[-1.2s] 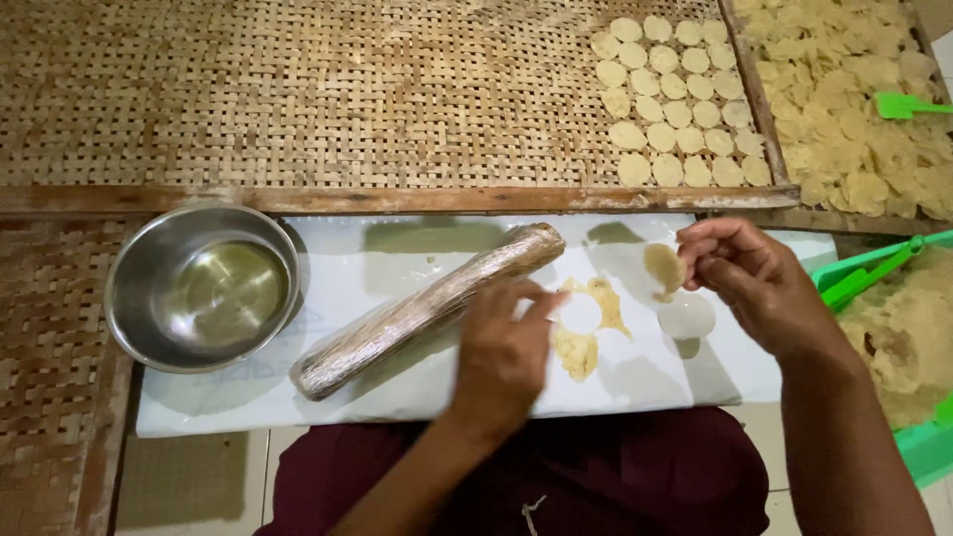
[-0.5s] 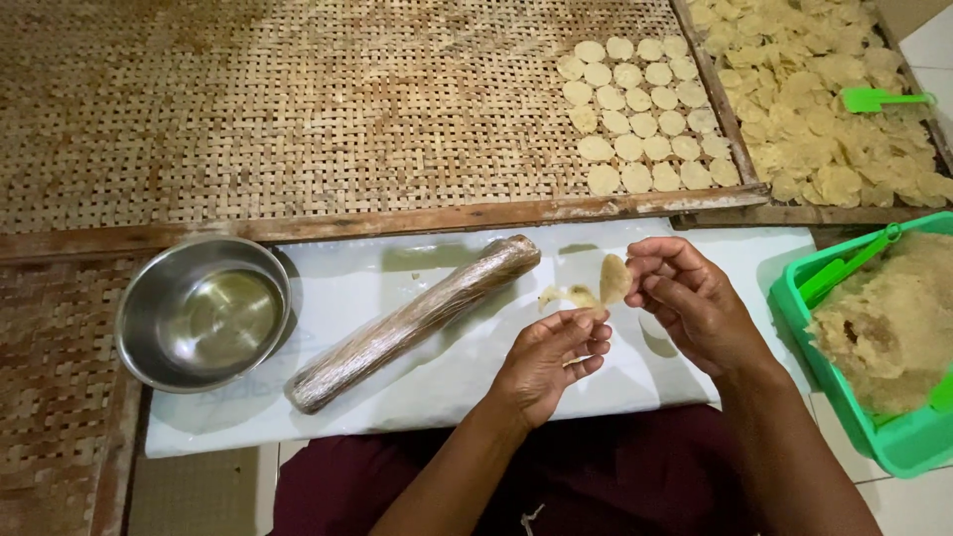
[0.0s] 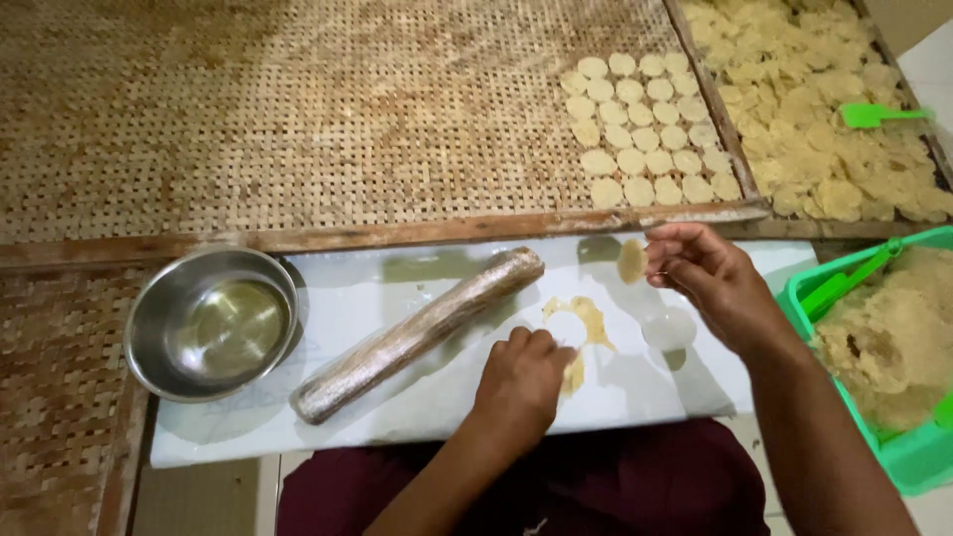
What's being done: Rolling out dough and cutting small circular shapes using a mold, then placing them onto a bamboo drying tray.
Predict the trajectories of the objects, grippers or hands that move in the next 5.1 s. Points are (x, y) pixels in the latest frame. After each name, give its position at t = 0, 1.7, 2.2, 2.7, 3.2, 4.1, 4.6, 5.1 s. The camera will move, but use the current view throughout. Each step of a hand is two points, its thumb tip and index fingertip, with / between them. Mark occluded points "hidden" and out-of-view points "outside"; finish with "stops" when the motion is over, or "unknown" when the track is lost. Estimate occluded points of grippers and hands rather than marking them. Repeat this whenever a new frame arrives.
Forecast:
thin round dough disc: (631, 262) (561, 54) (561, 58) (554, 71) stops
small piece of yellow dough: (576, 350) (579, 318) (579, 318) (579, 318) (579, 318) (552, 367) (552, 372) (557, 366)
right hand: (668, 262)/(654, 231) (584, 54)/(579, 40) (593, 64)/(578, 50) (596, 53)/(580, 46) (550, 340)/(554, 315) (584, 326)/(584, 322) (568, 366)/(568, 368) (578, 338)/(569, 338)

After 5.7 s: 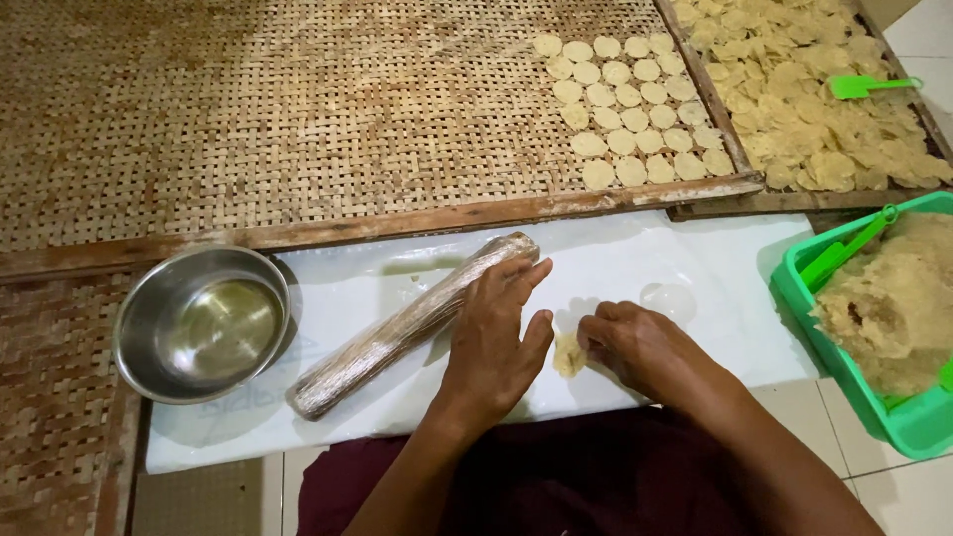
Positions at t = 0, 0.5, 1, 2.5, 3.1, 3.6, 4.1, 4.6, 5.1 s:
plastic-wrapped wooden rolling pin: (414, 325) (414, 325) (414, 325) (536, 349) (544, 321) (538, 328) (537, 364) (534, 348) (540, 372)
left hand: (542, 320)/(552, 264) (541, 318)/(548, 265) (539, 317)/(548, 263) (547, 336)/(530, 317) (536, 312)/(523, 262) (533, 290)/(524, 237) (550, 364)/(525, 308) (539, 322)/(515, 274) (540, 385)/(532, 323)
right hand: (593, 351)/(591, 348) (574, 322)/(556, 315) (603, 344)/(592, 355) (597, 371)/(593, 328) (590, 319)/(587, 265) (585, 288)/(575, 255) (593, 370)/(605, 307) (580, 317)/(581, 275) (589, 369)/(594, 308)

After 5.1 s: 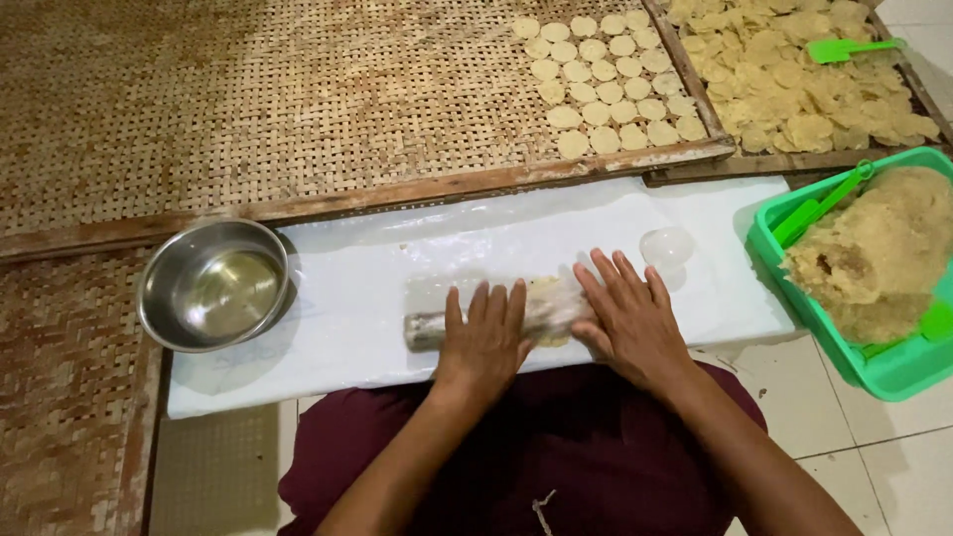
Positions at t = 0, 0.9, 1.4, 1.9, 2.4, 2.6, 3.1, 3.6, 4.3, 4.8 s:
plastic-wrapped wooden rolling pin: (520, 320) (518, 322) (520, 315) (521, 333) (459, 279) (474, 292) (492, 297) (491, 313) (458, 278) (455, 279)
small translucent round mold: (667, 247) (667, 247) (667, 247) (667, 247) (669, 258) (670, 251) (670, 251) (670, 251) (664, 257) (540, 299)
left hand: (529, 345)/(519, 285) (537, 313)/(520, 271) (541, 300)/(522, 246) (536, 360)/(511, 316) (474, 301)/(441, 274) (486, 314)/(454, 286) (510, 279)/(492, 223) (523, 317)/(491, 250) (481, 295)/(445, 278) (481, 290)/(443, 258)
right hand: (574, 326)/(577, 268) (575, 314)/(571, 272) (574, 301)/(572, 251) (577, 312)/(573, 265) (679, 282)/(662, 241) (647, 268)/(646, 224) (562, 235)/(555, 202) (571, 277)/(566, 228) (676, 278)/(660, 239) (564, 323)/(530, 290)

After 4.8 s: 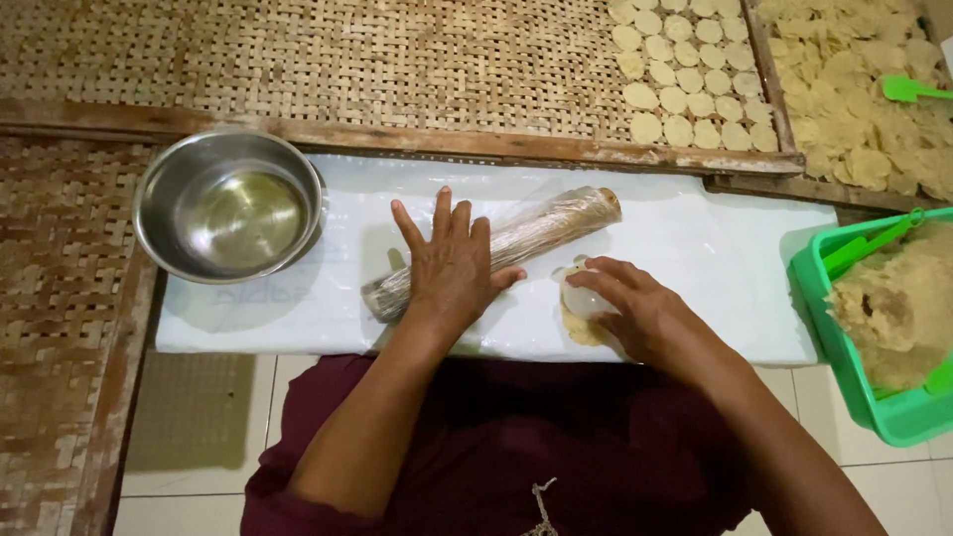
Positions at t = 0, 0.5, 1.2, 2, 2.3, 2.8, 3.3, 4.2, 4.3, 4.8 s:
small translucent round mold: (587, 293) (582, 293) (590, 293) (673, 259) stops
thin round dough disc: hidden hidden hidden (585, 297) (583, 295) (582, 293) (593, 283) (645, 136) (617, 122) (604, 126)
left hand: (518, 270)/(480, 227) (533, 266)/(488, 206) (534, 271)/(492, 213) (534, 271)/(492, 213) (533, 269)/(493, 211) (535, 270)/(495, 213) (535, 269)/(495, 214) (549, 266)/(500, 209) (544, 263)/(502, 205) (546, 254)/(504, 205)
right hand: (602, 323)/(574, 281) (593, 320)/(570, 275) (599, 320)/(578, 277) (666, 284)/(666, 238) (588, 319)/(592, 303) (585, 308)/(592, 302) (610, 289)/(597, 258) (683, 136)/(671, 109) (653, 121)/(634, 87) (647, 128)/(632, 96)

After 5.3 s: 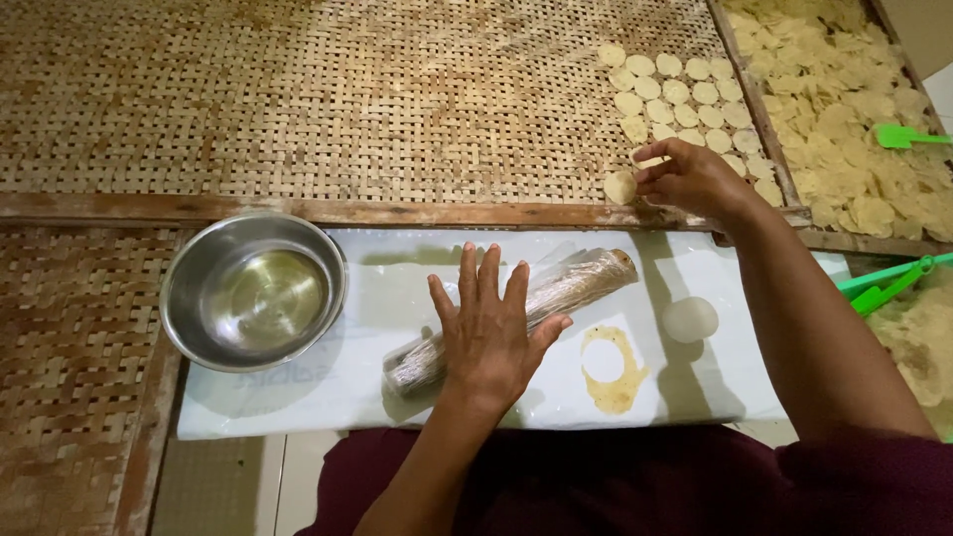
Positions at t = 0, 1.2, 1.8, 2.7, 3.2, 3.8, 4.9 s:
small piece of yellow dough: (614, 383) (614, 383) (612, 379) (615, 379) (604, 382) (613, 387) (607, 353)
left hand: (566, 318)/(521, 271) (553, 315)/(519, 271) (553, 313)/(527, 272) (560, 317)/(533, 274) (552, 316)/(532, 274) (551, 319)/(531, 273) (524, 342)/(512, 279)
right hand: (655, 190)/(638, 154) (661, 196)/(630, 165) (636, 344)/(607, 318) (680, 391)/(654, 361) (605, 376)/(597, 365) (623, 389)/(615, 373) (665, 323)/(651, 292)

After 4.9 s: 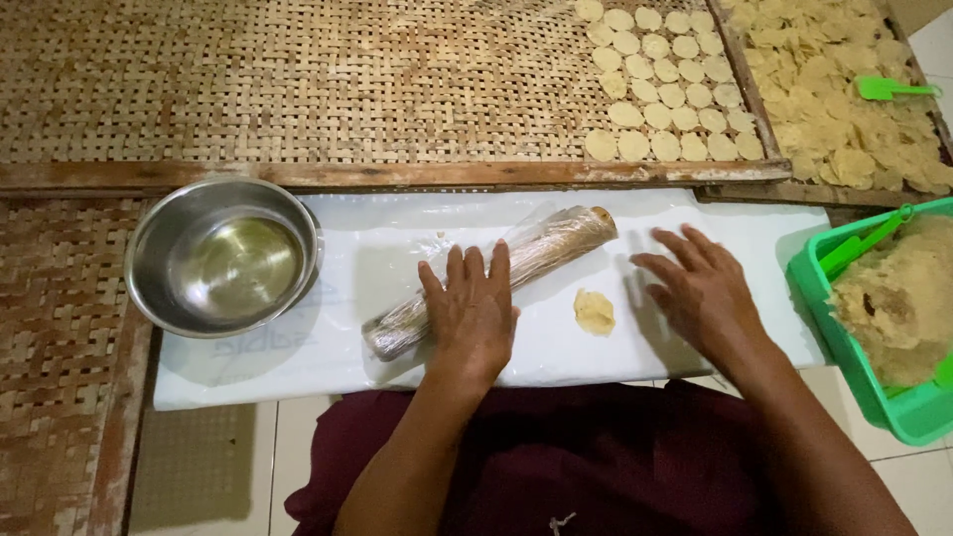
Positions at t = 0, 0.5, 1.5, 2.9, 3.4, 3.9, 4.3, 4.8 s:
plastic-wrapped wooden rolling pin: (490, 281) (532, 318) (549, 285) (542, 324) (480, 284) (492, 293) (531, 322) (534, 293)
left hand: (510, 313)/(497, 250) (539, 347)/(565, 299) (562, 247)/(560, 192) (547, 353)/(550, 301) (498, 306)/(482, 261) (507, 318)/(495, 272) (555, 349)/(548, 296) (564, 259)/(556, 201)
right hand: (651, 290)/(637, 260) (619, 296)/(605, 263) (611, 241)/(609, 204) (636, 300)/(637, 243) (687, 292)/(679, 253) (687, 293)/(675, 252) (610, 297)/(596, 255) (600, 231)/(592, 189)

